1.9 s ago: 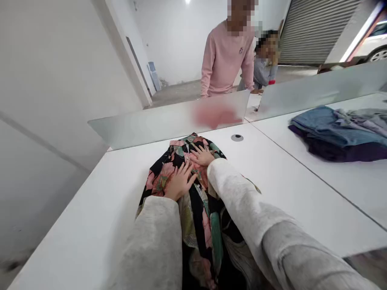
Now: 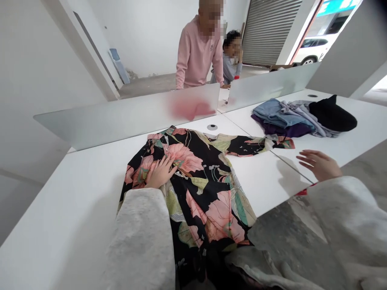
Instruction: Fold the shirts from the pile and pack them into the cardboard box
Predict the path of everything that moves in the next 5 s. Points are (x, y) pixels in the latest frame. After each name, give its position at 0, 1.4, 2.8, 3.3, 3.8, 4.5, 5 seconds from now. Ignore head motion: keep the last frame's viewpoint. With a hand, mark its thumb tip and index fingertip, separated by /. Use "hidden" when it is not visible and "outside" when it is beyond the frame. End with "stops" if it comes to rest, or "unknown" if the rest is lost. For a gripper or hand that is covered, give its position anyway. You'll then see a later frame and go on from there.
black floral shirt: (190, 187) (179, 189) (182, 192) (182, 192) (184, 194) stops
left hand: (177, 167)/(175, 157) (145, 174)/(144, 177) (12, 274)/outside outside outside unknown

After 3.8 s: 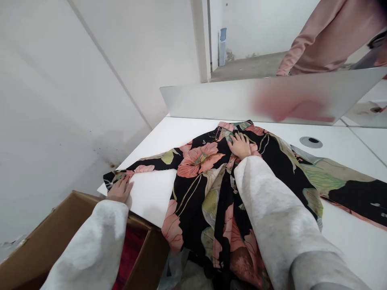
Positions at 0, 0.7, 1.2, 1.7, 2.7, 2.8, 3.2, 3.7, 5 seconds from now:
black floral shirt: (225, 192) (226, 192) (227, 192) (228, 189) (225, 187) (223, 188) (226, 189) (230, 198) (228, 194)
right hand: (229, 141)/(231, 136) (229, 141)/(231, 136) (229, 141)/(231, 136) (229, 141)/(232, 135) (246, 128)/(246, 126) (252, 129)/(250, 127) (284, 228)/(281, 216) (312, 241)/(311, 236) (207, 260)/(202, 250)

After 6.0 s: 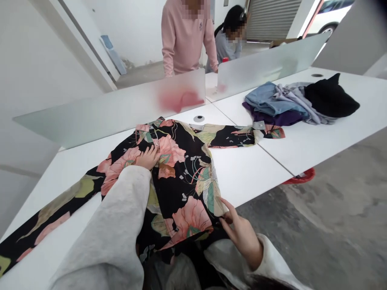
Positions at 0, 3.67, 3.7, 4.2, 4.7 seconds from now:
black floral shirt: (164, 181) (164, 173) (163, 173) (163, 173) (166, 176)
right hand: (222, 219)/(218, 201) (274, 145)/(278, 148) (273, 143)/(278, 146) (288, 123)/(287, 124) (260, 139)/(261, 131)

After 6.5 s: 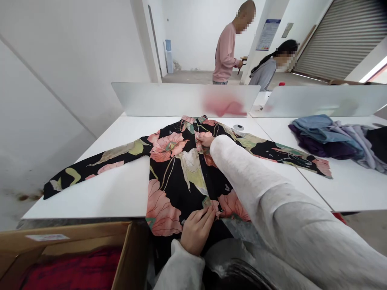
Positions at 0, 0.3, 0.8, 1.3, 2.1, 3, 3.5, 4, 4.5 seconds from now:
left hand: (214, 219)/(218, 210) (211, 226)/(217, 217) (206, 220)/(207, 207) (201, 220)/(206, 204) (214, 206)/(212, 192) (213, 206)/(214, 192) (217, 200)/(219, 188) (222, 200)/(221, 187) (223, 201)/(221, 187)
right hand: (198, 142)/(196, 138) (202, 144)/(198, 139) (201, 145)/(199, 137) (203, 143)/(199, 136) (215, 145)/(210, 142) (288, 203)/(285, 208) unknown

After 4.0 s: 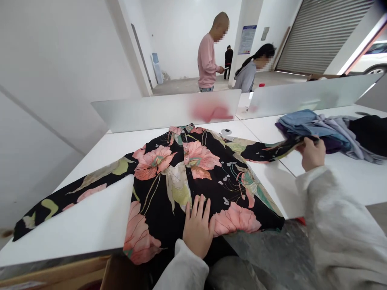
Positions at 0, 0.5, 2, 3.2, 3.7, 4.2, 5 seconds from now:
left hand: (212, 216)/(211, 200) (213, 217)/(211, 200) (172, 213)/(172, 204) (72, 270)/(69, 260) (71, 209)/(63, 210) (58, 211)/(49, 211) (156, 170)/(158, 164)
right hand: (303, 138)/(302, 132) (214, 140)/(209, 140) (234, 154)/(228, 146) (235, 154)/(229, 147) (232, 154)/(225, 143) (217, 169)/(209, 163) (214, 168)/(207, 162)

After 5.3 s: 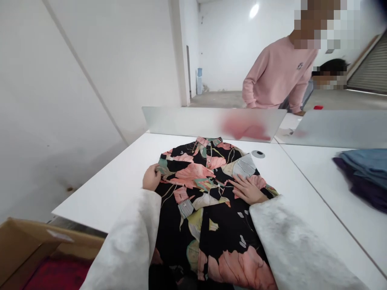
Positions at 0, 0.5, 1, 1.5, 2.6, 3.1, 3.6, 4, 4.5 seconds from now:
black floral shirt: (206, 193) (201, 193) (198, 195) (200, 194) (201, 196) (203, 196) (206, 196) stops
left hand: (158, 172)/(161, 167) (158, 174)/(164, 170) (166, 177)/(169, 176) (166, 176)/(168, 175) (168, 176)/(169, 169) (167, 175)/(168, 168) (167, 175)/(168, 168) (170, 178)/(171, 171) (215, 208)/(223, 192)
right hand: (234, 190)/(228, 181) (226, 176)/(226, 175) (212, 179)/(218, 178) (224, 177)/(227, 176) (229, 183)/(229, 184) (260, 184)/(256, 176) (270, 183)/(267, 176) (255, 185)/(251, 175) (255, 186)/(250, 176)

